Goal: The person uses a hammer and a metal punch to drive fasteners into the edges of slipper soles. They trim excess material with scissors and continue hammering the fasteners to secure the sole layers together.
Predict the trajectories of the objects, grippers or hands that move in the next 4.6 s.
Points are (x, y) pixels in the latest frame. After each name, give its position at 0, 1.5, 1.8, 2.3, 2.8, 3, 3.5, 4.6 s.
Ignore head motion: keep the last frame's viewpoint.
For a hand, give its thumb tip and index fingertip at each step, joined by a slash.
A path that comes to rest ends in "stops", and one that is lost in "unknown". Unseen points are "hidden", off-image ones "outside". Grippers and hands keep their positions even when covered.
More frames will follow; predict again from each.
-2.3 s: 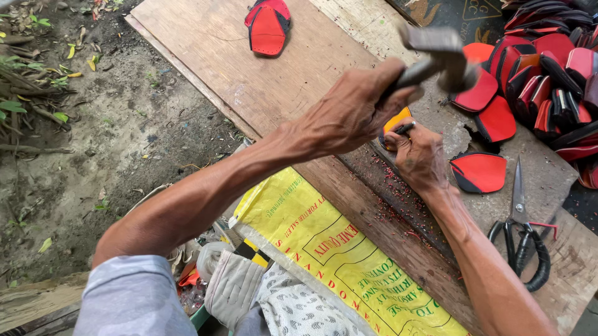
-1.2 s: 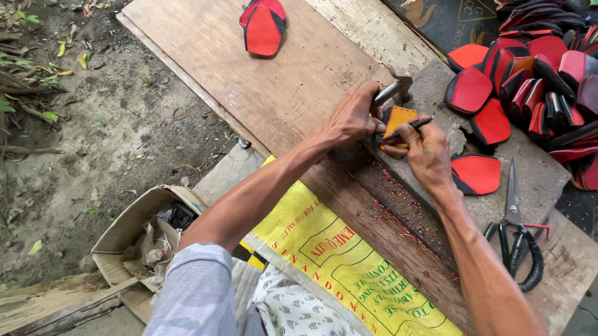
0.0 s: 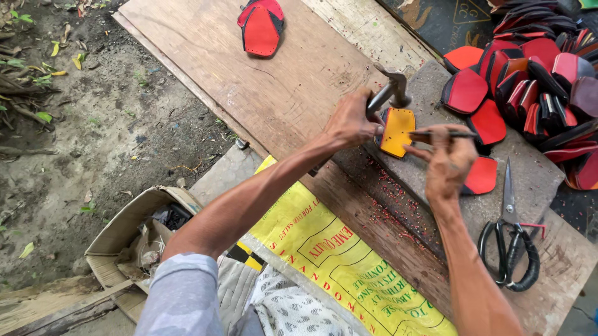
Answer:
metal claw hammer: (377, 101) (379, 96) (379, 95) (367, 79) (405, 73) (404, 100) (398, 104) (446, 50)
slim metal punch: (439, 135) (446, 139) (406, 130) (403, 130) (402, 130) (396, 130) (397, 132) (404, 131)
left hand: (379, 122)/(372, 108) (383, 127)/(371, 101) (383, 126)/(370, 102) (374, 107)/(353, 94) (403, 91)/(379, 94) (408, 105)/(389, 100) (393, 115)/(378, 115) (452, 75)/(454, 71)
right hand: (439, 125)/(435, 128) (439, 131)/(436, 133) (398, 130)/(398, 131) (394, 129)/(394, 133) (388, 131)/(392, 136) (386, 131)/(391, 135) (388, 134)/(393, 131) (394, 133)/(397, 137)

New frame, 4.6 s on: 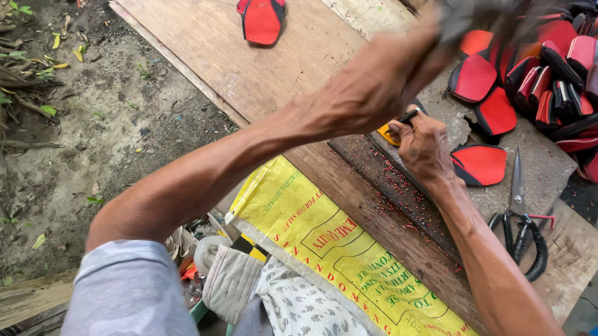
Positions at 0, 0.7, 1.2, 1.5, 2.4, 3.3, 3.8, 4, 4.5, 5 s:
metal claw hammer: (448, 28) (406, 77) (435, 64) (450, 70) (380, 95) (384, 93) (384, 89) (382, 89) (385, 87) (389, 67)
slim metal punch: (406, 118) (416, 120) (412, 126) (411, 121) (539, 128) (533, 123) (549, 119) (457, 133) (428, 133) (414, 125)
yellow and black leather piece: (390, 131) (390, 131) (390, 131) (390, 131) (412, 116) (415, 111) (416, 111) (411, 115) (401, 118) (397, 123)
left hand: (454, 55)/(456, 51) (407, 94)/(386, 90) (435, 83)/(409, 77) (437, 76)/(433, 74) (385, 128)/(374, 103) (385, 128)/(376, 101) (387, 125)/(378, 99) (386, 126)/(378, 99) (383, 122)/(377, 97) (380, 94)/(375, 79)
right hand: (394, 119)/(397, 124) (404, 122)/(408, 120) (401, 125)/(401, 130) (401, 126)/(402, 128) (551, 118)/(539, 124) (526, 118)/(527, 115) (544, 111)/(539, 115) (453, 127)/(448, 129) (424, 126)/(421, 127) (405, 122)/(404, 126)

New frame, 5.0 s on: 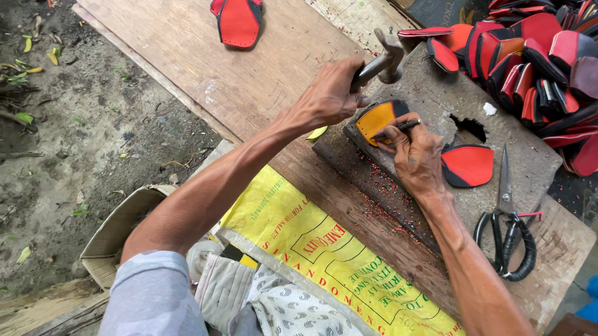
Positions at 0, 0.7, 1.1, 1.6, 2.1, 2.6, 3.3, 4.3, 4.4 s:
metal claw hammer: (370, 70) (423, 65) (413, 31) (399, 81) (388, 81) (426, 81) (375, 95) (337, 132) (337, 132)
yellow and black leather piece: (379, 121) (379, 121) (379, 121) (379, 121) (379, 121) (379, 121) (379, 121) (440, 114) (438, 112)
left hand: (363, 97)/(357, 83) (407, 92)/(388, 90) (448, 37)/(444, 32) (399, 101)/(373, 93) (391, 98)/(368, 92) (408, 109)/(387, 97) (364, 112)/(348, 110) (403, 64)/(423, 87) (408, 65)/(422, 91)
right hand: (389, 125)/(388, 129) (380, 128)/(384, 128) (381, 128)/(384, 130) (383, 122)/(388, 124) (391, 127)/(392, 130) (383, 131)/(387, 134) (384, 135)/(384, 132) (468, 124)/(459, 106) (469, 121)/(460, 106)

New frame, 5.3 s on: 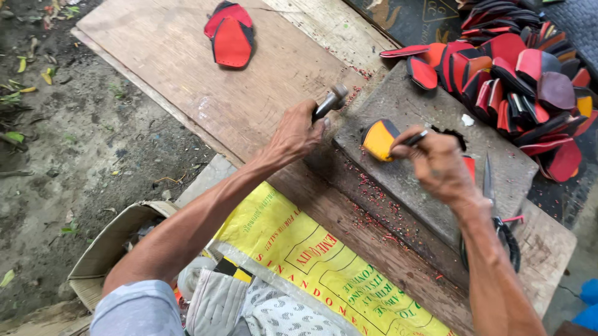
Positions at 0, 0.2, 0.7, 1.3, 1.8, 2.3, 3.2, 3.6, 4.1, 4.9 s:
metal claw hammer: (322, 109) (331, 111) (355, 114) (364, 90) (368, 115) (331, 143) (340, 143) (340, 143) (340, 141) (274, 115)
slim metal punch: (411, 140) (390, 148) (386, 142) (382, 139) (378, 136) (400, 136) (438, 135) (459, 113) (422, 81) (462, 119)
yellow and black leather piece: (380, 140) (372, 138) (374, 136) (367, 143) (367, 143) (426, 132) (236, 37) (236, 25) (225, 25) (225, 25)
red leather piece with black end: (421, 73) (421, 73) (421, 73) (421, 73) (421, 73) (421, 73) (421, 73) (421, 73) (419, 60) (404, 121)
left hand: (325, 126)/(312, 120) (344, 140)/(328, 126) (357, 142)/(344, 125) (374, 108)/(349, 107) (361, 131)/(349, 131) (355, 135)/(348, 128) (244, 44)/(225, 29) (235, 32)/outside (356, 149)/(342, 139) (332, 108)/(327, 101)
right hand: (404, 145)/(396, 145) (380, 152)/(380, 150) (383, 138)/(381, 140) (371, 139)/(373, 140) (368, 143)/(373, 142) (463, 125)/(451, 117) (445, 121)/(435, 136) (451, 105)/(445, 103) (423, 79)/(427, 76) (440, 117)/(444, 122)

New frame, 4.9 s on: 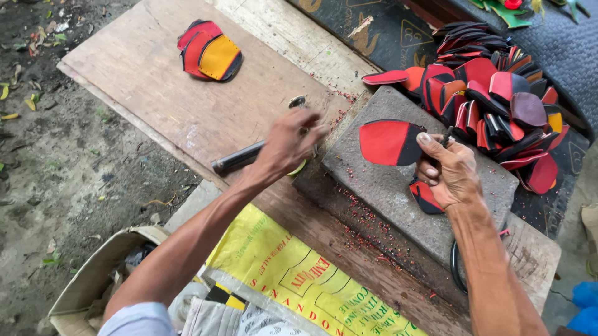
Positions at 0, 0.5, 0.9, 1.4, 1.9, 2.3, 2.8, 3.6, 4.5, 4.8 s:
slim metal punch: (445, 140) (403, 179) (397, 175) (402, 169) (423, 163) (424, 163) (398, 151) (421, 156) (483, 143) (484, 139)
red leather piece with black end: (391, 143) (367, 145) (360, 153) (358, 155) (387, 143) (386, 150) (342, 125) (360, 154) (362, 158) (373, 161)
left hand: (323, 130)/(317, 124) (371, 138)/(373, 125) (366, 138)/(371, 128) (367, 136)/(368, 127) (349, 130)/(360, 139) (362, 152)/(368, 139) (336, 121)/(339, 106) (344, 160)/(362, 146) (352, 151)/(365, 130) (353, 148)/(363, 150)
right hand: (425, 138)/(429, 142) (405, 157)/(397, 175) (371, 177)/(381, 178) (374, 168)/(381, 175) (406, 155)/(413, 164) (393, 160)/(400, 153) (381, 142)/(380, 128) (401, 159)/(410, 153) (468, 135)/(473, 137) (480, 129)/(481, 134)

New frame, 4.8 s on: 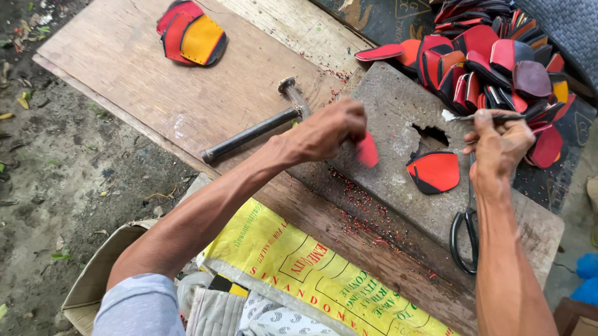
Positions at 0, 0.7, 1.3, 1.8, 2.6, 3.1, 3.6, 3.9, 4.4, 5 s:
metal claw hammer: (262, 128) (262, 128) (262, 128) (262, 128) (262, 128) (262, 128) (272, 123) (285, 107) (301, 106) (328, 105)
slim metal punch: (486, 117) (381, 146) (379, 149) (379, 148) (363, 144) (357, 143) (357, 139) (353, 137) (349, 136) (359, 136)
red leather piece with black end: (365, 147) (357, 146) (357, 144) (358, 147) (353, 143) stops
left hand: (345, 134)/(356, 136) (342, 156)/(345, 135) (321, 146)/(325, 142) (337, 149)/(335, 138) (330, 141)/(337, 136) (334, 142)/(336, 136) (276, 132)/(268, 119) (296, 115)/(280, 117) unknown
right hand: (481, 107)/(482, 112) (367, 147)/(374, 144) (363, 152)/(371, 148) (366, 144)/(373, 145) (354, 141)/(356, 141) (348, 140)/(351, 140) (346, 138)/(347, 141) (343, 137)/(346, 141) (336, 139)/(343, 142) (347, 137)/(352, 141)

